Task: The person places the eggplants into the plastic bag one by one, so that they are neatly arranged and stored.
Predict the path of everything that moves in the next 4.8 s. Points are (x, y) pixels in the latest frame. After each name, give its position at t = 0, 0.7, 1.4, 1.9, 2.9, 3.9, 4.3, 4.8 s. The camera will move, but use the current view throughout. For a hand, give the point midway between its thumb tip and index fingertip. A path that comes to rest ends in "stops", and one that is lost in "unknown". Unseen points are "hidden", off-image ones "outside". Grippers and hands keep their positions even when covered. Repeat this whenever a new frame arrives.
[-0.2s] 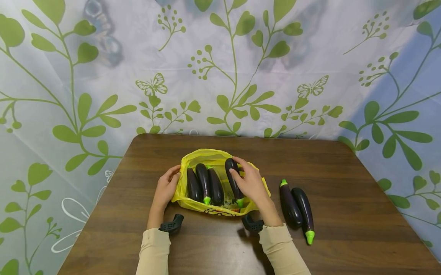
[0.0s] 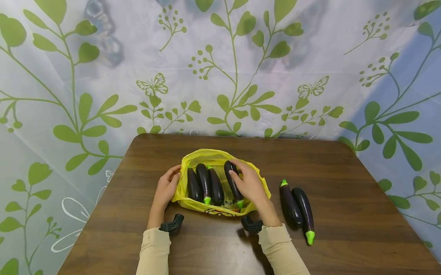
right hand: (232, 166) (227, 172) (226, 176) (230, 179) (228, 178) (233, 173) (237, 171) (245, 170)

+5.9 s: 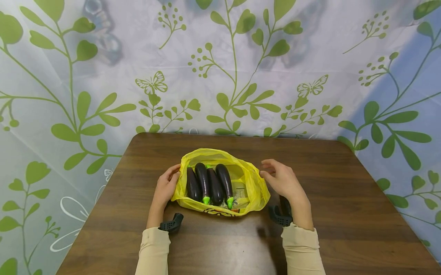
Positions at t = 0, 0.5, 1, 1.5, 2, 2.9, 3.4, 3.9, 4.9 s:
dark purple eggplant with green stem: (285, 205) (285, 205) (285, 205) (285, 205) (290, 204) (289, 204) (288, 203) (286, 198) (278, 184)
right hand: (265, 168) (273, 172) (279, 178) (284, 180) (286, 183) (281, 191) (280, 192) (280, 184) (275, 166)

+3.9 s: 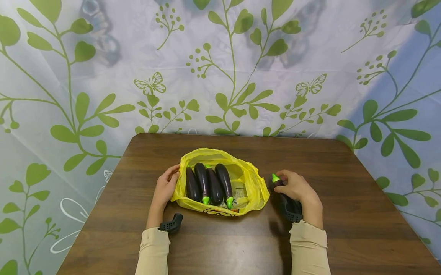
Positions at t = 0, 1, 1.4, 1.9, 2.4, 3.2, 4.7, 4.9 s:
dark purple eggplant with green stem: (285, 198) (277, 183) (269, 179) (259, 178) (247, 178) (237, 186) (232, 187) (232, 187)
right hand: (279, 183) (274, 166) (268, 162) (259, 161) (247, 162) (239, 176) (241, 181) (241, 181)

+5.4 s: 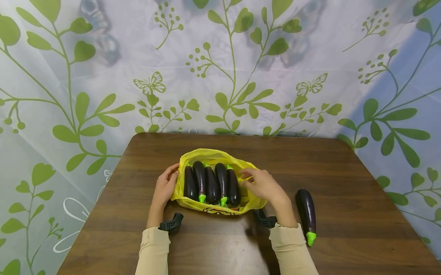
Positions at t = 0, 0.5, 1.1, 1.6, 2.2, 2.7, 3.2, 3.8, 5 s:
dark purple eggplant with green stem: (307, 215) (307, 215) (307, 215) (307, 215) (307, 215) (305, 211) (302, 207) (290, 191) (258, 180)
right hand: (245, 179) (259, 175) (272, 174) (287, 177) (302, 183) (301, 191) (301, 187) (289, 171) (258, 164)

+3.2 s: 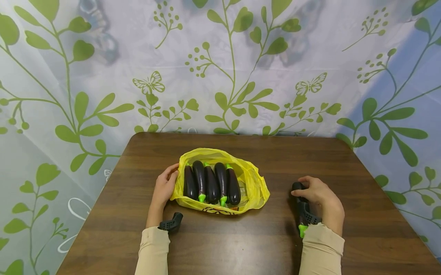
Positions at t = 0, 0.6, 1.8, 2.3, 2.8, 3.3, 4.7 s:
dark purple eggplant with green stem: (301, 207) (289, 191) (258, 180) (245, 183) (242, 185) (245, 183) hidden
right hand: (300, 187) (289, 171) (257, 164) (244, 166) (237, 169) (243, 167) unknown

